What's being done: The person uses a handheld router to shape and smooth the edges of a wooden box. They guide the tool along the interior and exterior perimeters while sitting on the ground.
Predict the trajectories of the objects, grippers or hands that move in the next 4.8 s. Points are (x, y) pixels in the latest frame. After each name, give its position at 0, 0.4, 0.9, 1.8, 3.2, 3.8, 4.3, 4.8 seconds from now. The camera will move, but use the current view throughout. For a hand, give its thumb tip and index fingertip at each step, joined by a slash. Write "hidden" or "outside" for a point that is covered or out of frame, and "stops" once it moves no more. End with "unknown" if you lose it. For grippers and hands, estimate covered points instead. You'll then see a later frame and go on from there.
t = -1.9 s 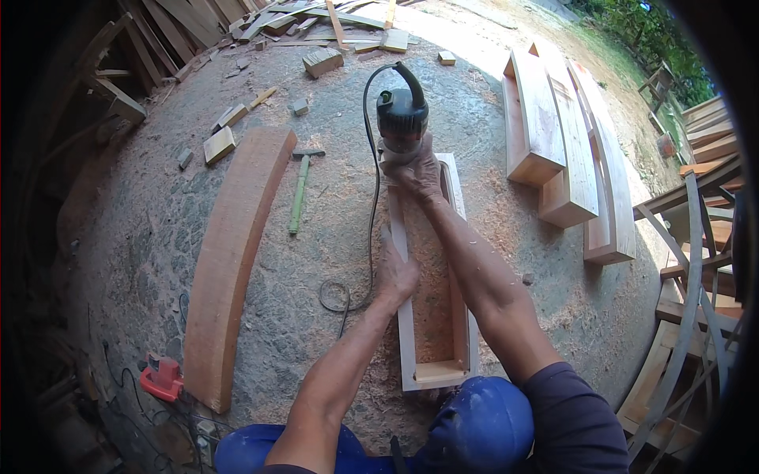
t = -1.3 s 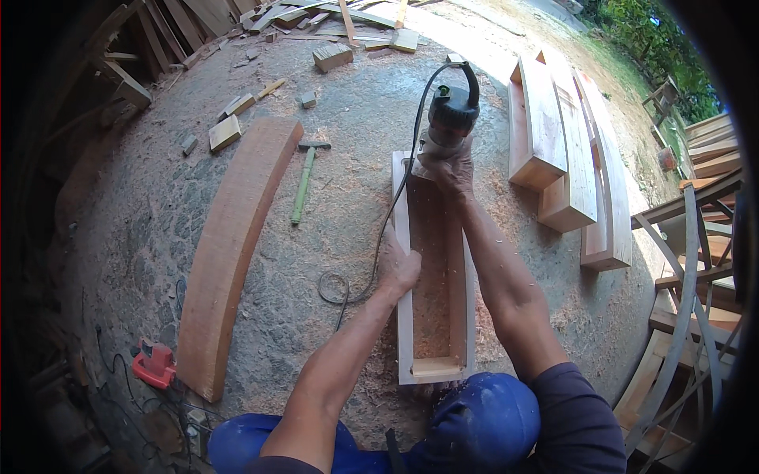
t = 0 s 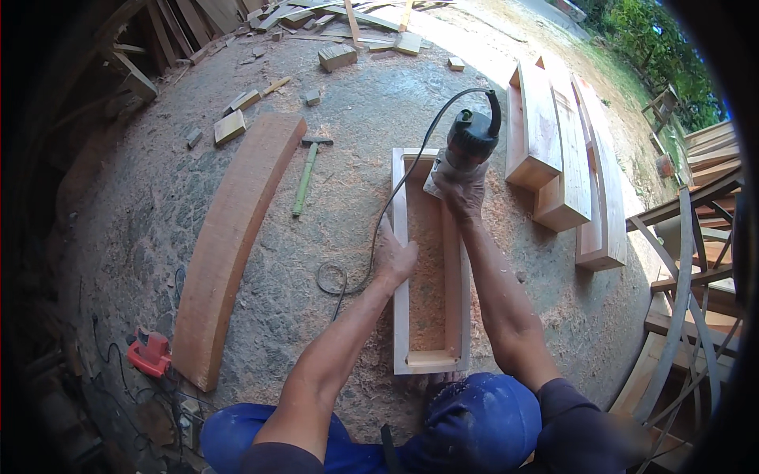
black corded handheld router: (470, 142) (462, 140) (429, 136) (433, 198) (437, 337) (439, 339) (443, 338) (449, 304)
short pale wooden box frame: (431, 264) (438, 247) (440, 251) (440, 251) (440, 251) (440, 251) (440, 251) (440, 242)
left hand: (409, 245)/(380, 211) (425, 217)/(390, 184) (422, 197)/(417, 155) (422, 255)/(427, 213) (418, 362)/(420, 320) (401, 363)/(389, 317) (405, 362)/(392, 325) (426, 359)/(404, 323)
right hand: (435, 170)/(464, 155) (424, 169)/(448, 140) (405, 177)/(422, 136) (405, 240)/(429, 190) (415, 353)/(421, 314) (414, 364)/(417, 319) (410, 358)/(426, 315) (413, 335)/(425, 297)

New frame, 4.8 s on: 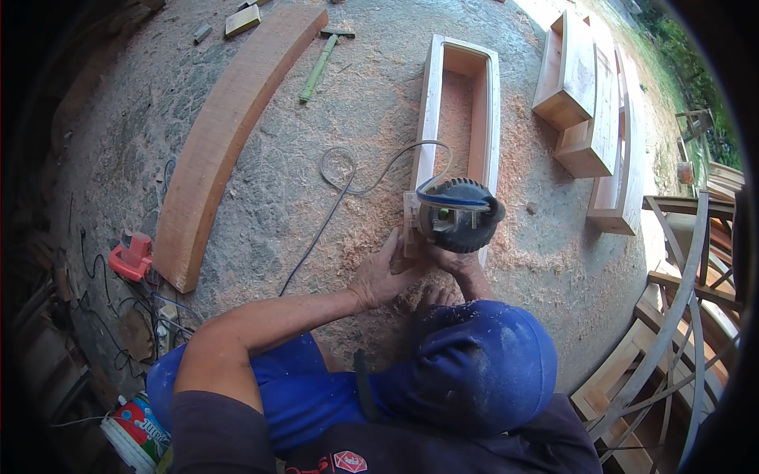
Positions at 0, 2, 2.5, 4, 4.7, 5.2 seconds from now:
black corded handheld router: (454, 217) (465, 86) (464, 60) (456, 78) (598, 260) (615, 265)
short pale wooden box frame: (457, 145) (457, 157) (458, 145) (463, 159) (453, 141) (461, 95)
left hand: (422, 271)/(403, 229) (437, 240)/(412, 203) (439, 243)/(407, 198) (375, 191)/(370, 188) (498, 156)/(457, 107) (455, 75)/(427, 49)
right hand: (411, 243)/(429, 205) (423, 123)/(451, 87) (425, 96)/(453, 63) (425, 117)/(454, 86) (572, 215)/(622, 215) (566, 219)/(608, 216)

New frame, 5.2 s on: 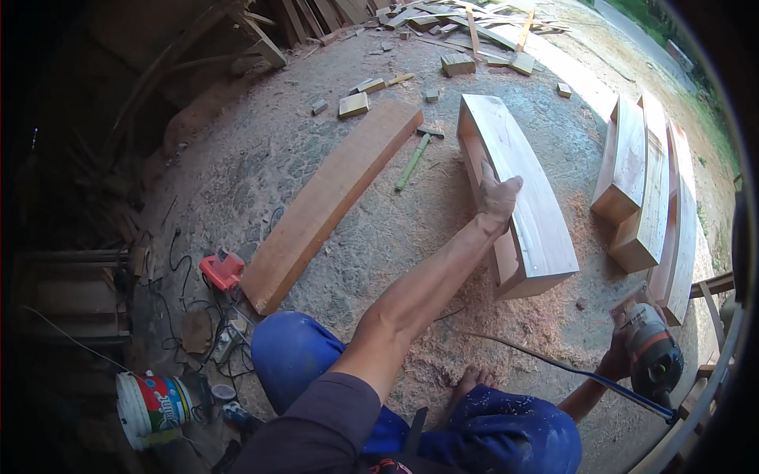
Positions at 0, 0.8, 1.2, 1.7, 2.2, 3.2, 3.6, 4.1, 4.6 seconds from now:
black corded handheld router: (650, 348) (645, 354) (642, 340) (653, 367) (651, 361) (642, 339) (627, 307) (593, 165) (549, 142)
short pale wooden box frame: (517, 196) (299, 184) stops
short pale wooden box frame: (620, 159) (620, 159) (620, 159) (628, 157) (600, 202) (534, 229) (508, 257) stops
left hand: (519, 178)/(499, 154) (292, 171)/(285, 152) (392, 136)/(386, 107) (616, 187)/(591, 163) (568, 236)/(543, 203) (510, 240)/(497, 196) (487, 273)/(473, 231) (415, 218)/(415, 230) (511, 197)/(501, 162)
right hand: (607, 307)/(645, 299) (619, 319)/(658, 313) (619, 310)/(657, 303) (630, 333)/(668, 333) (623, 322)/(662, 323) (588, 299)/(640, 286) (564, 280)/(615, 261) (549, 182)/(574, 161) (519, 168)/(540, 141)

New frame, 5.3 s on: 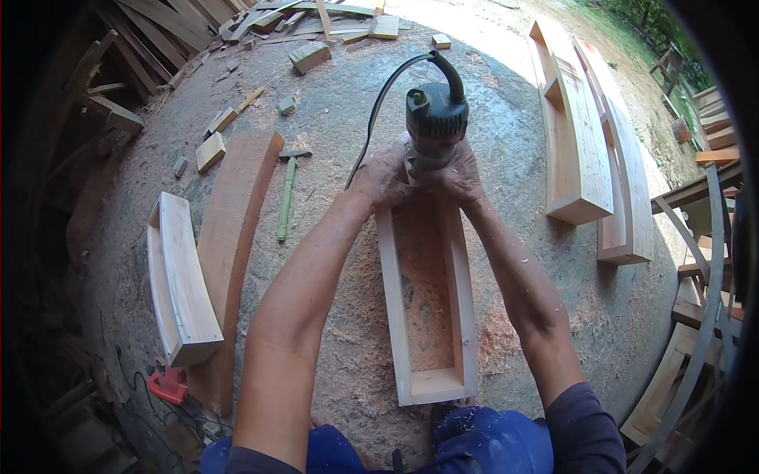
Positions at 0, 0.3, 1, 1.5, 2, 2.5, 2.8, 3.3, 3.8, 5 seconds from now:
black corded handheld router: (435, 122) (440, 115) (402, 118) (387, 131) (400, 171) (394, 161) (392, 145) (387, 126) (385, 118) (403, 113)
left hand: (426, 188)/(418, 147) (422, 182)/(415, 144) (402, 191)/(393, 147) (389, 205)/(376, 166) (399, 237)/(373, 192) (406, 266)/(375, 227) (410, 267)/(373, 227) (412, 266)/(374, 228) (408, 269)/(373, 226) (410, 267)/(377, 233)
right hand: (410, 170)/(428, 127) (414, 164)/(429, 122) (381, 163)/(394, 123) (371, 179)/(383, 137) (377, 216)/(391, 170) (374, 210)/(389, 165) (373, 196)/(388, 151) (371, 175)/(386, 135) (368, 165)/(384, 124) (382, 160)/(403, 127)

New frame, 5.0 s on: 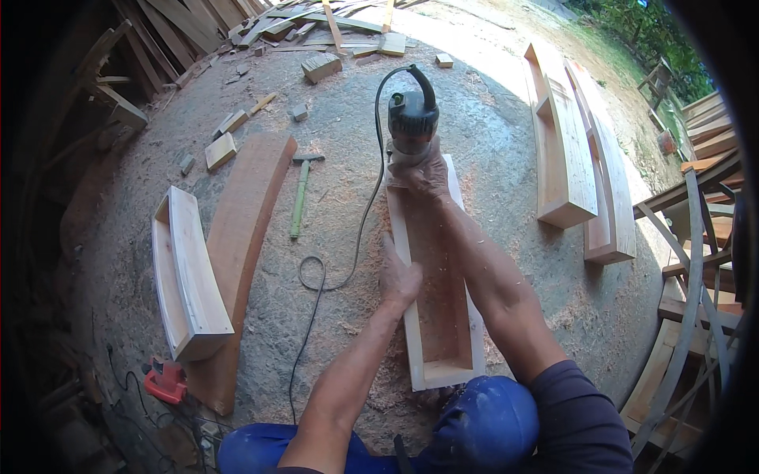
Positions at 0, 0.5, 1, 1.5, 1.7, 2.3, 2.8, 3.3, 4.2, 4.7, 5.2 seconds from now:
black corded handheld router: (413, 124) (434, 124) (443, 121) (451, 122) (452, 122) (456, 121) (420, 138) (416, 149) (431, 261) (429, 289) (428, 240)
left hand: (416, 264)/(384, 233) (415, 265)/(383, 232) (415, 263)/(384, 231) (416, 263)/(383, 232) (416, 263)/(384, 231) (417, 262)/(386, 227) (416, 210)/(386, 173) (415, 212)/(406, 166) (428, 306)/(426, 265) (421, 322)/(419, 291) (427, 293)/(419, 251)
right hand: (391, 165)/(411, 137) (409, 157)/(429, 136) (413, 160)/(435, 136) (423, 156)/(446, 136) (423, 157)/(447, 136) (427, 154)/(450, 134) (399, 181)/(417, 143) (395, 191)/(411, 151) (403, 295)/(431, 232) (403, 319)/(430, 262) (400, 281)/(412, 232)

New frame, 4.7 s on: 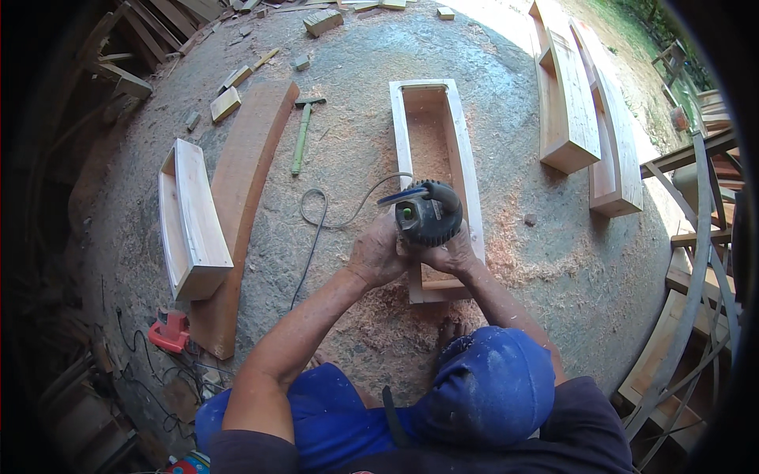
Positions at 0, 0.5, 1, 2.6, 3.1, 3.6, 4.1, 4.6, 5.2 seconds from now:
black corded handheld router: (427, 217) (426, 169) (423, 127) (423, 194) (435, 249) (439, 284) (442, 272) (443, 220) (427, 107)
left hand: (419, 253)/(417, 221) (425, 221)/(417, 180) (422, 191)/(412, 153) (416, 240)/(411, 189) (416, 284)/(417, 236) (411, 306)/(387, 249) (415, 318)/(395, 266) (416, 314)/(395, 263) (424, 309)/(399, 263)
right hand: (400, 247)/(426, 186) (398, 208)/(410, 161) (394, 173)/(414, 126) (395, 229)/(413, 172) (404, 279)/(422, 222) (410, 303)/(425, 256) (409, 298)/(426, 247) (413, 245)/(417, 217) (401, 156)/(412, 117)

